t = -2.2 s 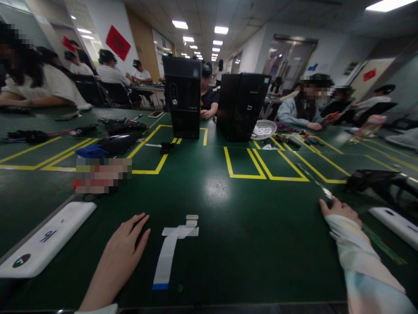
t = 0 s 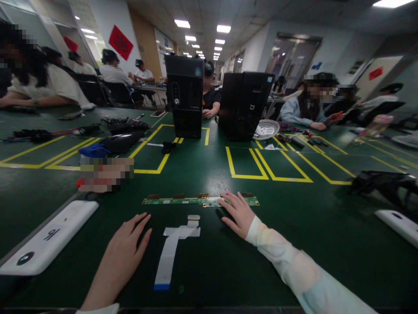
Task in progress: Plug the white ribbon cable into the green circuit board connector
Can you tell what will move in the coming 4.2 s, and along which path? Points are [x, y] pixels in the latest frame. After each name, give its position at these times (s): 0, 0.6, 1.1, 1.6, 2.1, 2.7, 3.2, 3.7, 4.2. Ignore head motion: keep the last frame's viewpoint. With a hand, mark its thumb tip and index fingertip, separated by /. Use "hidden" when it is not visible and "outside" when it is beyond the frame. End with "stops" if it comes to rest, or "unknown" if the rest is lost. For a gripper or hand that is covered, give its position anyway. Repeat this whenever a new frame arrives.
white ribbon cable: [170, 245] [170, 245] [166, 270] [197, 247] [201, 242] [201, 241] [200, 246] [200, 236] [201, 236]
left hand: [151, 232]/[150, 216] [152, 229]/[152, 214] [187, 241]/[200, 226] [217, 245]/[222, 224] [221, 244]/[224, 220] [220, 239]/[223, 219] [218, 232]/[223, 217] [181, 244]/[189, 223] [155, 234]/[156, 217]
right hand: [222, 217]/[217, 201] [236, 217]/[231, 205] [232, 222]/[225, 208] [230, 221]/[223, 207] [230, 221]/[223, 207] [230, 224]/[223, 208] [230, 225]/[224, 207] [230, 223]/[224, 207] [229, 220]/[218, 214]

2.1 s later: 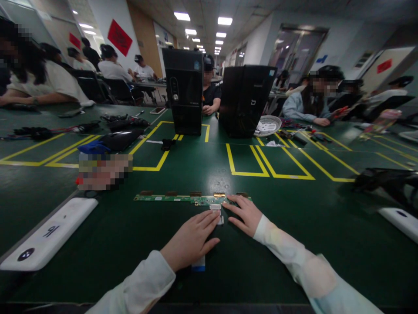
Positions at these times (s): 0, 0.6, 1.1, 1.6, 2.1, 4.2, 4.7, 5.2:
white ribbon cable: [200, 239] [200, 238] [200, 243] [199, 234] [200, 233] hidden [319, 203] [276, 202]
long green circuit board: [194, 199] [194, 199] [194, 199] [195, 200] [193, 201] hidden [345, 206] [345, 206]
left hand: [220, 241]/[223, 218] [219, 236]/[223, 217] [217, 230]/[223, 215] [180, 241]/[188, 221] [154, 231]/[156, 214] stops
right hand: [229, 218]/[223, 205] [230, 222]/[223, 205] [229, 222]/[223, 205] [230, 220]/[223, 205] [229, 218]/[217, 212] unknown

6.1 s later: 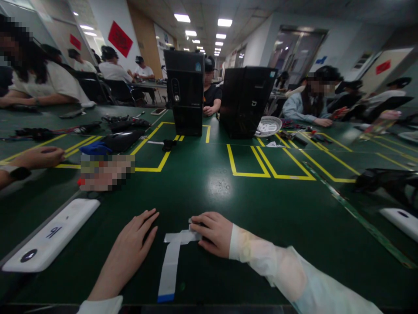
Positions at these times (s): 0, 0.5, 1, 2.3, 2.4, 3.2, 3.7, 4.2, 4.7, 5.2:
long green circuit board: [347, 207] [347, 207] [347, 207] [320, 217] [315, 215] [237, 197] [202, 201] [200, 201] [197, 201] [197, 201]
left hand: [157, 230]/[157, 213] [157, 229]/[157, 213] [157, 230]/[158, 213] [157, 230]/[157, 213] [157, 230]/[157, 213] [157, 229]/[158, 213] [157, 229]/[158, 213] [157, 229]/[159, 213] [157, 229]/[158, 213] [181, 242]/[188, 225]
right hand: [199, 245]/[190, 228] [202, 247]/[192, 223] [297, 186]/[313, 184] [330, 242]/[323, 223] [324, 240]/[318, 221] [247, 223]/[241, 203] [214, 232]/[209, 209] [239, 217]/[231, 204] [236, 222]/[229, 205] [234, 222]/[227, 205]

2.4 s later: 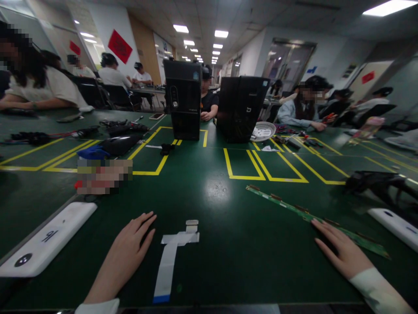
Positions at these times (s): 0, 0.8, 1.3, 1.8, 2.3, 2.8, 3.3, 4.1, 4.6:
white ribbon cable: [170, 253] [170, 253] [170, 253] [170, 253] [170, 253] [173, 254] [193, 241] [197, 234] [198, 233]
long green circuit board: [306, 215] [232, 198] [199, 202] [197, 202] stops
left hand: [154, 233]/[154, 216] [154, 231]/[155, 216] [154, 232]/[155, 216] [154, 232]/[156, 216] [154, 232]/[155, 216] [178, 244]/[185, 227] [215, 246]/[218, 225] [223, 239]/[222, 221] [222, 238]/[220, 220]
right hand: [317, 240]/[311, 222] [243, 225]/[237, 205] [211, 234]/[206, 211] [235, 218]/[227, 206] [232, 224]/[226, 207] [230, 223]/[224, 207] [226, 224]/[221, 207] stops

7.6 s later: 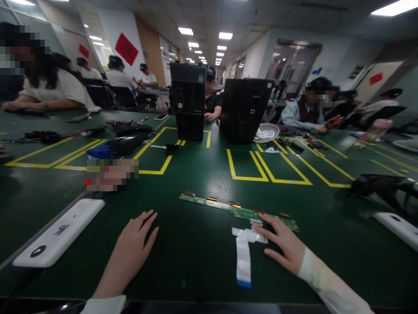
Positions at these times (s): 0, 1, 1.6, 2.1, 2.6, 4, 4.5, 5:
white ribbon cable: [243, 248] hidden [315, 205] [310, 205] [255, 202] [180, 248] stops
long green circuit board: [237, 210] hidden [342, 211] stops

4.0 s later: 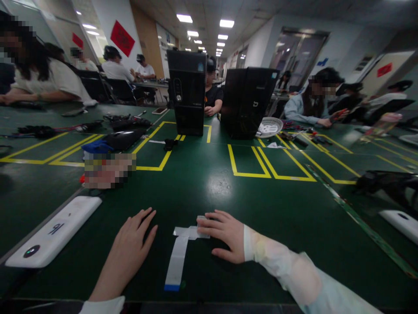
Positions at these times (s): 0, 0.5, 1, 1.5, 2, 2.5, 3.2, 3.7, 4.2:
long green circuit board: [349, 211] [349, 211] [349, 211] [337, 205] [316, 213] [276, 203] [203, 197] stops
left hand: [156, 228]/[155, 211] [156, 228]/[154, 212] [156, 228]/[154, 212] [156, 227]/[155, 212] [155, 228]/[154, 212] [156, 228]/[154, 212] [156, 228]/[154, 212] [156, 227]/[155, 212] [192, 245]/[203, 227]
right hand: [214, 256]/[198, 230] [214, 247]/[199, 222] [306, 191]/[319, 187] [320, 201]/[331, 201] [314, 228]/[314, 213] [277, 223]/[271, 206] [203, 223]/[202, 202] [231, 211]/[224, 199] [232, 216]/[226, 202]

